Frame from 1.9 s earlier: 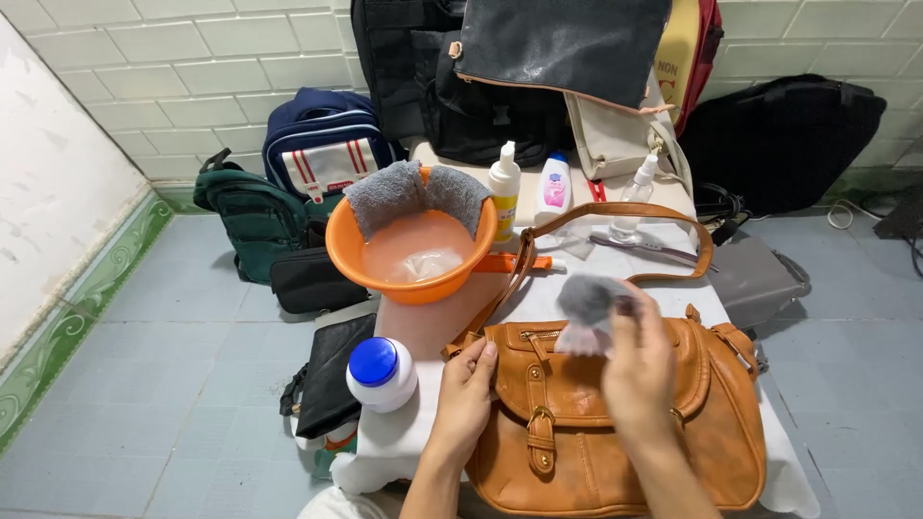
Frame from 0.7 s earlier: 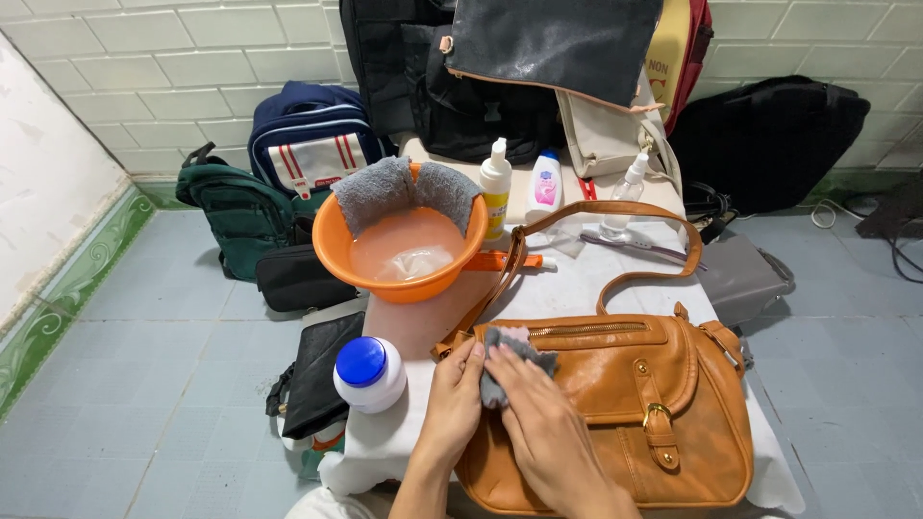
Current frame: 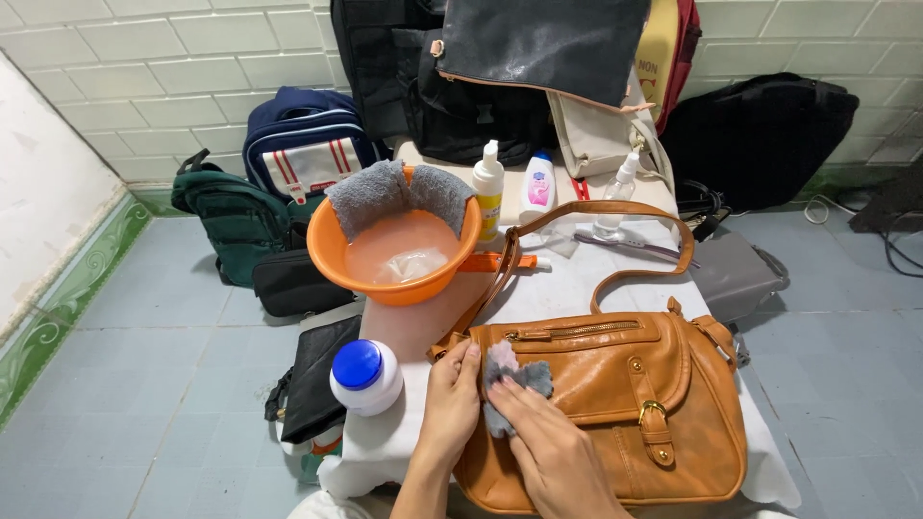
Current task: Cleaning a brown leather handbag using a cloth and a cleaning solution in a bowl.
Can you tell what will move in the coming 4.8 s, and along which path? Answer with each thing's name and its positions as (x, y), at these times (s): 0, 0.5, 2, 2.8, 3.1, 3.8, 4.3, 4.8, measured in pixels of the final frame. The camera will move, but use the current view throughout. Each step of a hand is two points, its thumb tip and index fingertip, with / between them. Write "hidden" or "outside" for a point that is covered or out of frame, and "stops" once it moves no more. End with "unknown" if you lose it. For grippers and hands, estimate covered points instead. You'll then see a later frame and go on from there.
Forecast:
small grey and pink cloth: (515, 383) (561, 314) (560, 432) (667, 367) (580, 351) (571, 416) (728, 298) (561, 343)
right hand: (516, 439)/(494, 390) (570, 328)/(554, 295) (610, 446)/(596, 405) (707, 357)/(699, 346) (571, 390)/(552, 343) (563, 471)/(546, 429) (714, 316)/(725, 283) (572, 384)/(544, 336)

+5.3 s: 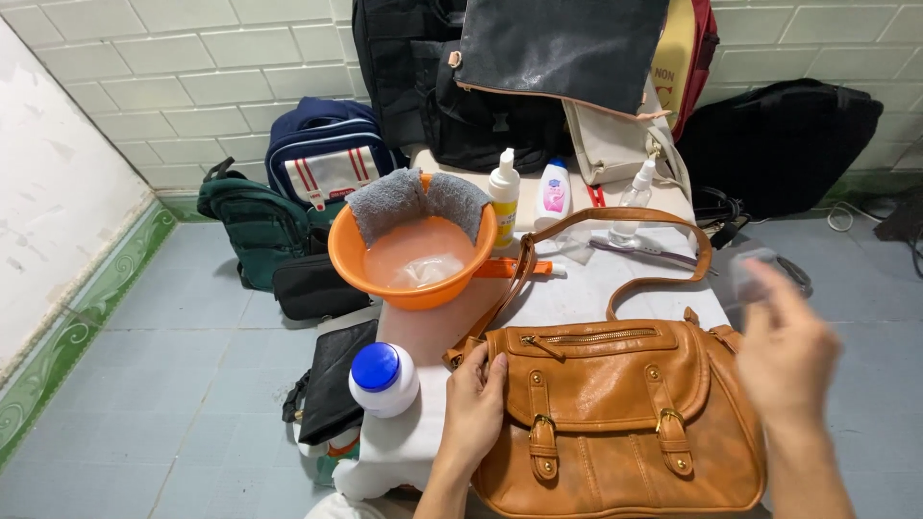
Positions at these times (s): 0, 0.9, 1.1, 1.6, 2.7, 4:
small grey and pink cloth: (753, 277) (571, 367) (562, 398) (564, 354) (578, 326) (609, 406)
left hand: (504, 359)/(515, 355) (499, 357)/(506, 368) (501, 357)/(511, 360) (504, 357)/(505, 375) (499, 357)/(513, 366) (509, 362)/(517, 357)
right hand: (754, 301)/(749, 262) (550, 415)/(538, 361) (611, 430)/(561, 373) (550, 388)/(537, 341) (609, 314)/(595, 293) (607, 463)/(582, 410)

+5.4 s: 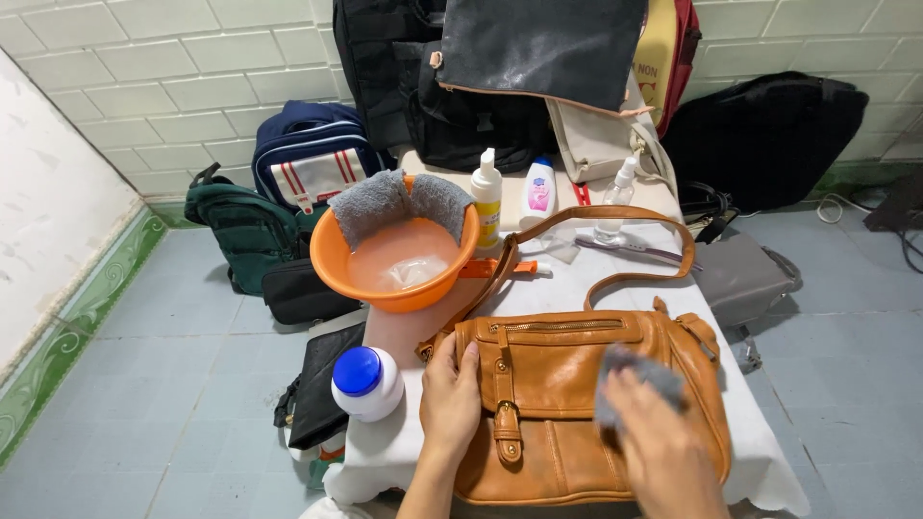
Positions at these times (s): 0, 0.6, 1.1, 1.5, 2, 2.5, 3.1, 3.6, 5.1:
small grey and pink cloth: (635, 383) (723, 272) (655, 331) (661, 350) (564, 387) (574, 340) (521, 462) (534, 417) (618, 309)
left hand: (471, 350)/(475, 338) (499, 349)/(481, 340) (506, 365)/(474, 340) (504, 365)/(474, 340) (504, 362)/(472, 336) (493, 355)/(476, 337) (477, 356)/(468, 336) (474, 356)/(463, 337) (464, 348)/(470, 336)
right hand: (633, 433)/(609, 380) (760, 277)/(755, 246) (636, 349)/(628, 312) (652, 401)/(636, 348) (577, 440)/(554, 389) (580, 373)/(564, 321) (534, 479)/(520, 461) (539, 474)/(516, 424) (630, 307)/(633, 283)

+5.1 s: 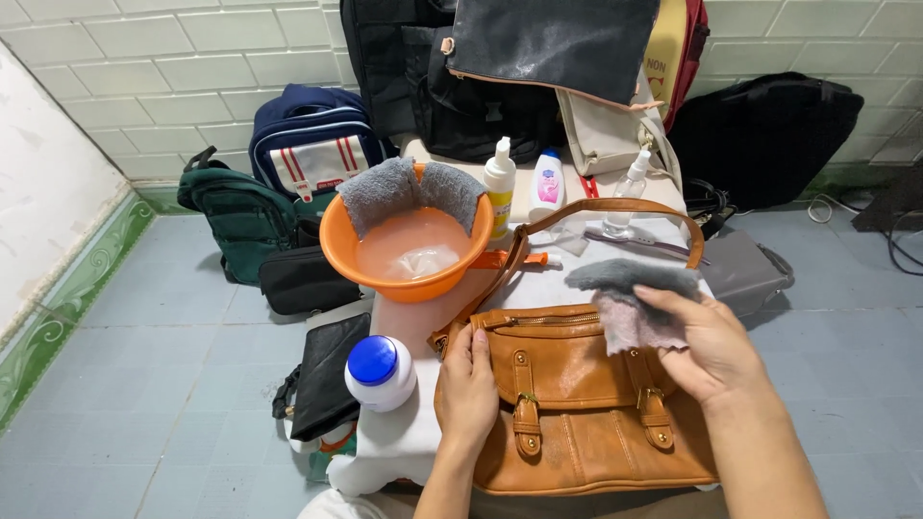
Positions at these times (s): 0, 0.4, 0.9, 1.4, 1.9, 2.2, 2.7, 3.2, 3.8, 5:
small grey and pink cloth: (635, 300) (618, 331) (597, 334) (594, 346) (617, 285) (521, 351) (567, 277) (537, 405) (514, 376) (760, 377)
left hand: (479, 337)/(482, 326) (489, 338)/(488, 337) (580, 357)/(556, 307) (551, 331)/(549, 322) (477, 365)/(469, 388) (473, 363)/(437, 350) (483, 366)/(460, 341) (474, 370)/(457, 340) (474, 369)/(456, 338) (490, 379)/(453, 345)
right hand: (648, 298)/(650, 275) (644, 308)/(623, 310) (619, 345)/(592, 317) (618, 337)/(593, 330) (634, 314)/(619, 266) (510, 394)/(486, 348) (585, 297)/(551, 276) (571, 420)/(517, 405) (533, 416)/(493, 374) (809, 383)/(794, 351)

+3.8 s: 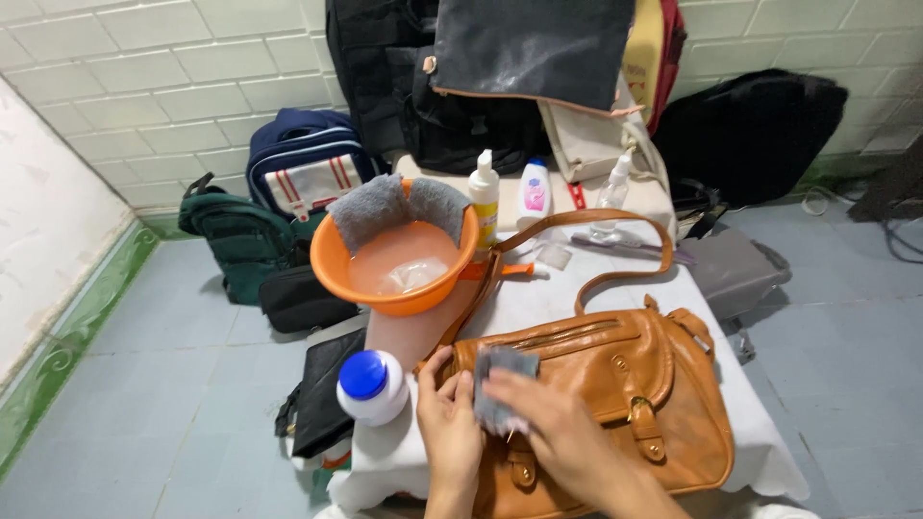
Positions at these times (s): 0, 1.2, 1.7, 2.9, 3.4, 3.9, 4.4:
small grey and pink cloth: (503, 383) (743, 372) (684, 342) (714, 399) (607, 375) (659, 405) (600, 376)
left hand: (467, 379)/(449, 349) (481, 388)/(445, 356) (663, 448)/(626, 438) (564, 345)/(570, 381) (560, 353)/(576, 388) (557, 347)/(563, 382) (564, 355)/(572, 391)
right hand: (524, 422)/(483, 383) (790, 376)/(776, 345) (715, 367)/(692, 314) (750, 400)/(740, 372) (576, 407)/(595, 356) (705, 415)/(694, 390) (579, 425)/(575, 368)

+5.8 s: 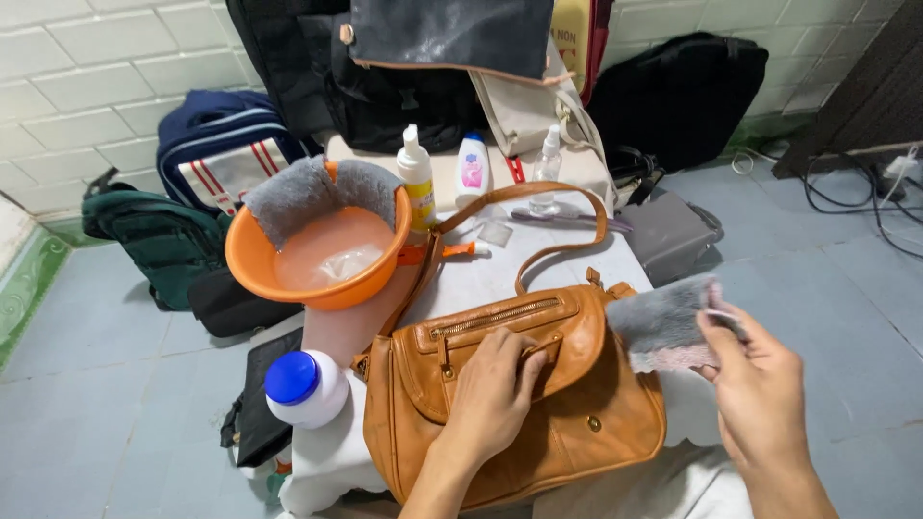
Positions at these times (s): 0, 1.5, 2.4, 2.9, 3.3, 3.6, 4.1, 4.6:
small grey and pink cloth: (666, 324) (506, 427) (556, 362) (503, 331) (503, 353) (553, 323) (424, 353) (416, 354)
left hand: (540, 358)/(533, 349) (414, 418)/(413, 419) (460, 341)/(443, 298) (430, 425)/(394, 382) (428, 426)/(396, 381) (390, 412)/(370, 378) (385, 396)/(377, 389) (384, 402)/(381, 396)
right hand: (706, 324)/(698, 301) (529, 445)/(501, 406) (577, 405)/(546, 355) (514, 383)/(497, 330) (519, 395)/(502, 342) (557, 369)/(551, 314) (412, 407)/(389, 356) (403, 400)/(388, 346)

